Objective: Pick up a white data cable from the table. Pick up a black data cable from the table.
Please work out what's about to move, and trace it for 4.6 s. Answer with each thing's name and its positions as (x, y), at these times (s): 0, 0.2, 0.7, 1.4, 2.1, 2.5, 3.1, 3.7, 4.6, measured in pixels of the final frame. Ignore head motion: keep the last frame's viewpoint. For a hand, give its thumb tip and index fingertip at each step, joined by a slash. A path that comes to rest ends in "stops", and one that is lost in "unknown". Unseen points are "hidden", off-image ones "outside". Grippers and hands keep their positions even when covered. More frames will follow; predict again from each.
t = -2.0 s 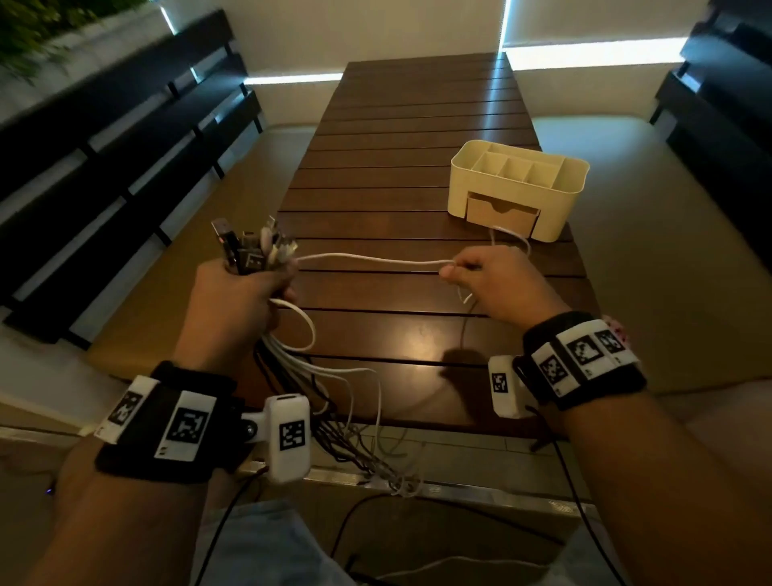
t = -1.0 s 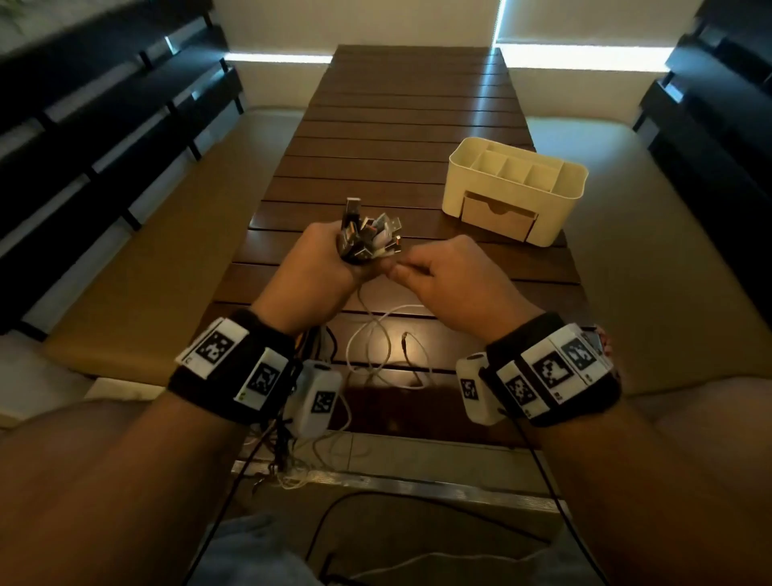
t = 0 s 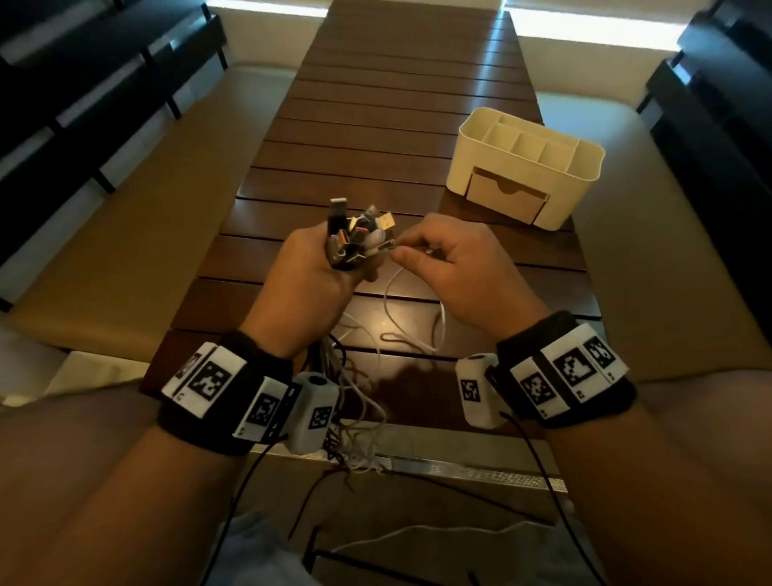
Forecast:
bundle of black, white and orange data cables: (356, 245) (289, 204) (341, 240) (280, 222) (307, 242) (329, 252) (367, 286) stops
left hand: (384, 255)/(383, 251) (324, 211)/(328, 221) (367, 254)/(370, 248) (319, 224)/(321, 227) (342, 225)/(358, 244) (363, 241)/(364, 273) (410, 295)/(400, 318) (410, 310)/(392, 318) (410, 312)/(391, 319)
right hand: (397, 244)/(392, 247) (424, 245)/(422, 256) (410, 260)/(410, 270) (395, 384)/(430, 399) (373, 303)/(363, 317) (365, 365)/(364, 361) (407, 259)/(390, 243) (398, 258)/(381, 250) (404, 266)/(395, 264)

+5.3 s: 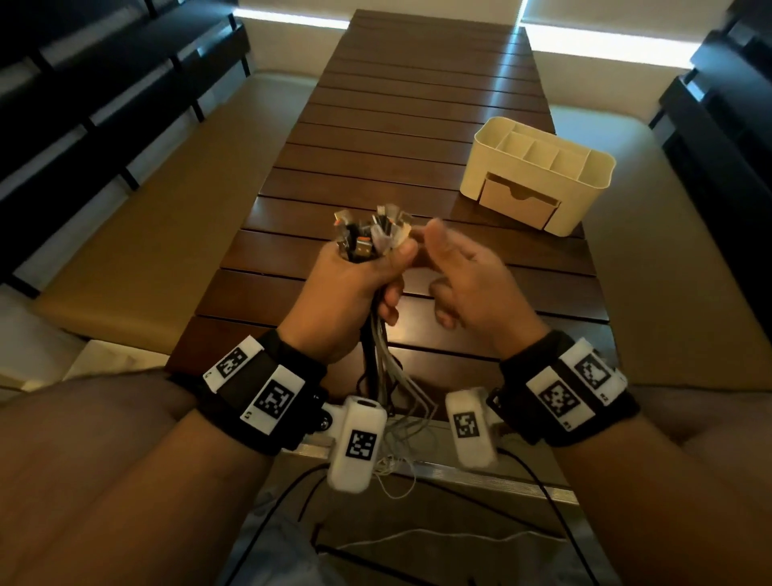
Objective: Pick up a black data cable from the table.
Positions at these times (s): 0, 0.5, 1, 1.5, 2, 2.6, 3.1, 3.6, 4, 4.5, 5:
bundle of black, white and orange data cables: (369, 242) (349, 194) (240, 284) (388, 343) (372, 289) (337, 276) (290, 232) (288, 240) (286, 243) (348, 279) (376, 255)
left hand: (411, 247)/(416, 257) (403, 185)/(394, 207) (251, 169)/(252, 196) (405, 307)/(412, 339) (377, 303)/(376, 305) (350, 277)/(336, 297) (294, 229)/(275, 232) (291, 235)/(275, 241) (297, 241)/(279, 244) (374, 312)/(359, 303) (390, 268)/(398, 240)
right hand: (431, 227)/(399, 242) (355, 345)/(370, 355) (410, 324)/(412, 337) (409, 284)/(418, 308) (416, 284)/(407, 292) (383, 313)/(377, 297) (406, 442)/(422, 437) (424, 329)/(416, 331) (382, 384)/(382, 393) (355, 342)/(347, 307) (430, 236)/(415, 263)

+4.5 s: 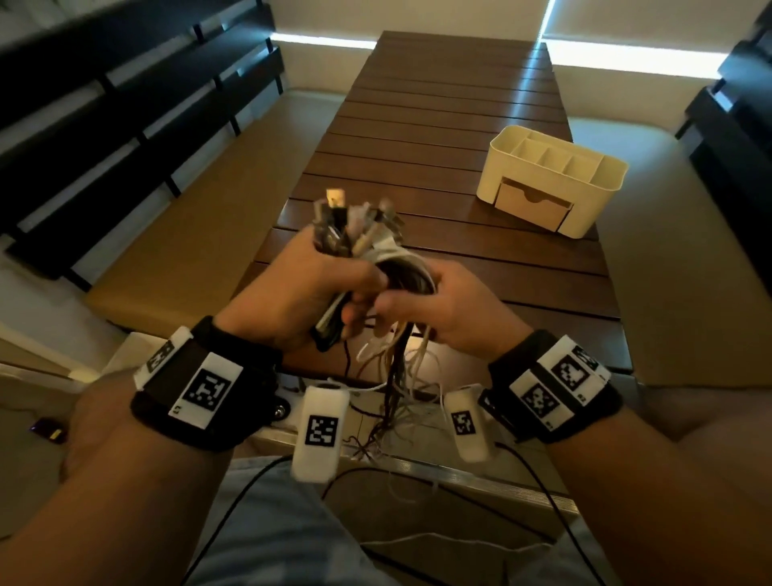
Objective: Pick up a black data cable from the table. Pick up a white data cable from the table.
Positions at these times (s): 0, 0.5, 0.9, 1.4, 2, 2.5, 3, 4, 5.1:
bundle of black, white and orange data cables: (368, 256) (393, 241) (403, 244) (399, 256) (372, 229) (275, 192) (346, 227) (355, 234) (297, 216)
left hand: (390, 283)/(377, 275) (406, 254)/(414, 229) (415, 265)/(429, 231) (412, 279)/(424, 250) (398, 235)/(399, 239) (296, 180)/(282, 189) (367, 223)/(361, 229) (373, 231)/(369, 232) (313, 205)/(316, 197)
right hand: (372, 309)/(367, 284) (441, 225)/(428, 249) (424, 232)/(420, 268) (430, 238)/(438, 272) (391, 268)/(387, 249) (392, 368)/(408, 359) (353, 330)/(356, 302) (350, 338)/(356, 305) (401, 320)/(406, 320)

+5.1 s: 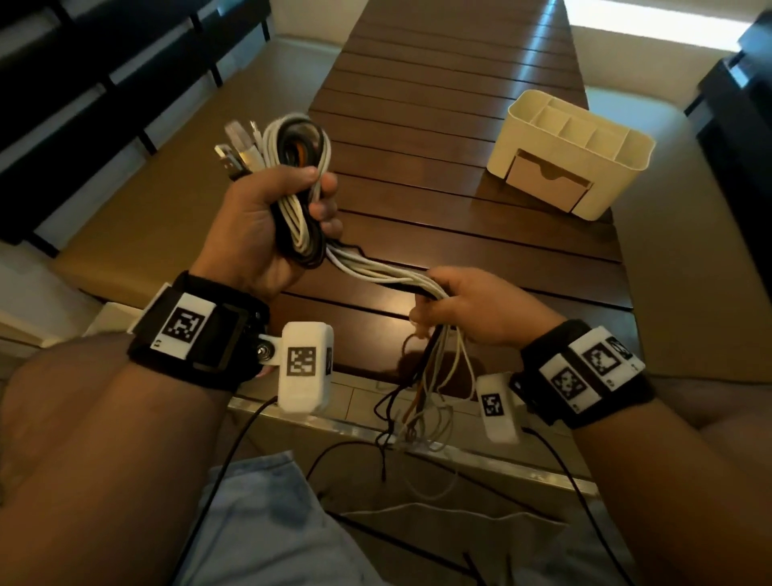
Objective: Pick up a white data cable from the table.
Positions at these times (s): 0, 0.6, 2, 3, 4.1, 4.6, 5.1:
bundle of black, white and orange data cables: (296, 187) (369, 260) (345, 224) (328, 206) (407, 237) (397, 230) (356, 224)
left hand: (316, 175)/(320, 165) (394, 248)/(404, 245) (362, 244)/(357, 241) (348, 216)/(377, 207) (432, 265)/(426, 229) (420, 249)/(410, 207) (378, 230)/(383, 222)
right hand: (410, 310)/(416, 309) (440, 243)/(429, 259) (483, 223)/(473, 259) (401, 256)/(401, 284) (419, 274)/(431, 298) (412, 292)/(414, 296) (451, 207)/(436, 238)

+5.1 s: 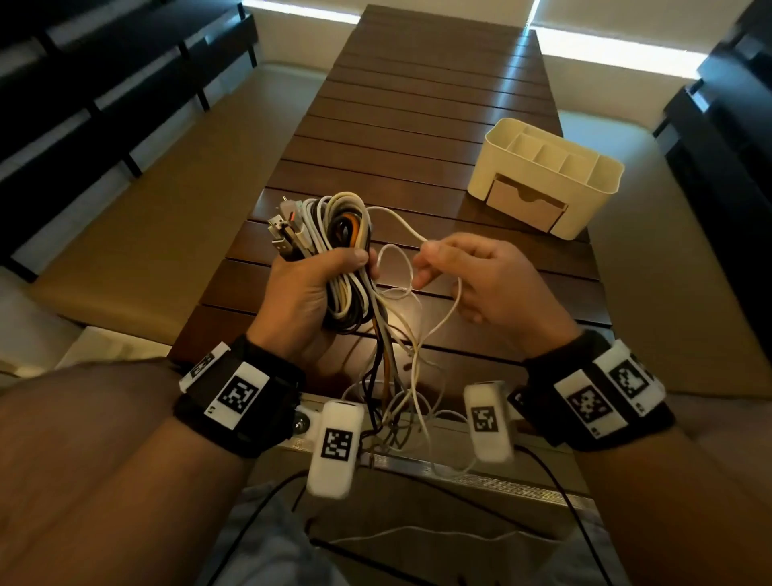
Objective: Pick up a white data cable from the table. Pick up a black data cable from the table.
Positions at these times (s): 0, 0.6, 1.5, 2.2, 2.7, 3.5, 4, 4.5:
bundle of black, white and orange data cables: (338, 251) (358, 261) (354, 265) (344, 255) (360, 267) (330, 245) (314, 240) (279, 231)
left hand: (360, 257)/(365, 248) (382, 269)/(382, 239) (386, 276)/(387, 246) (378, 266)/(370, 253) (398, 277)/(395, 234) (368, 252)/(366, 232) (345, 231)/(350, 236) (291, 202)/(297, 208)
right hand: (429, 235)/(416, 264) (386, 282)/(393, 285) (404, 273)/(389, 255) (465, 214)/(483, 262) (399, 259)/(401, 258) (358, 303)/(383, 245) (353, 355)/(358, 341) (403, 317)/(405, 332)

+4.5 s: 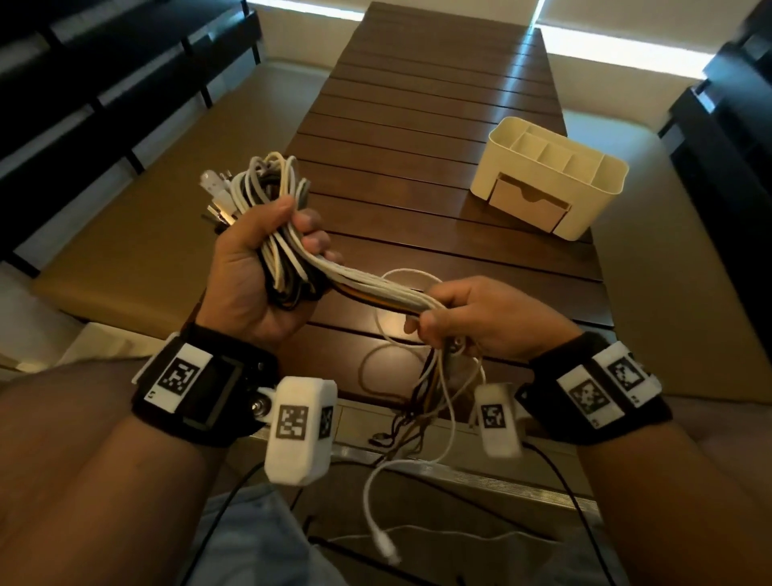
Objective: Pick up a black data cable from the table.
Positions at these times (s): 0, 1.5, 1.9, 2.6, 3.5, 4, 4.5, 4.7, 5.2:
bundle of black, white and orange data cables: (280, 230) (383, 294) (364, 284) (377, 293) (377, 293) (306, 250) (357, 280) (360, 287) (314, 247)
left hand: (293, 201)/(298, 206) (408, 309)/(417, 282) (392, 293)/(390, 281) (404, 300)/(418, 275) (418, 326)/(422, 308) (328, 257)/(336, 260) (384, 304)/(391, 296) (393, 309)/(409, 288) (350, 255)/(352, 250)
right hand: (404, 317)/(406, 332) (413, 267)/(414, 260) (434, 254)/(441, 292) (398, 278)/(407, 281) (433, 237)/(396, 260) (462, 240)/(435, 275) (438, 232)/(434, 224) (406, 282)/(399, 248) (414, 242)/(394, 268)

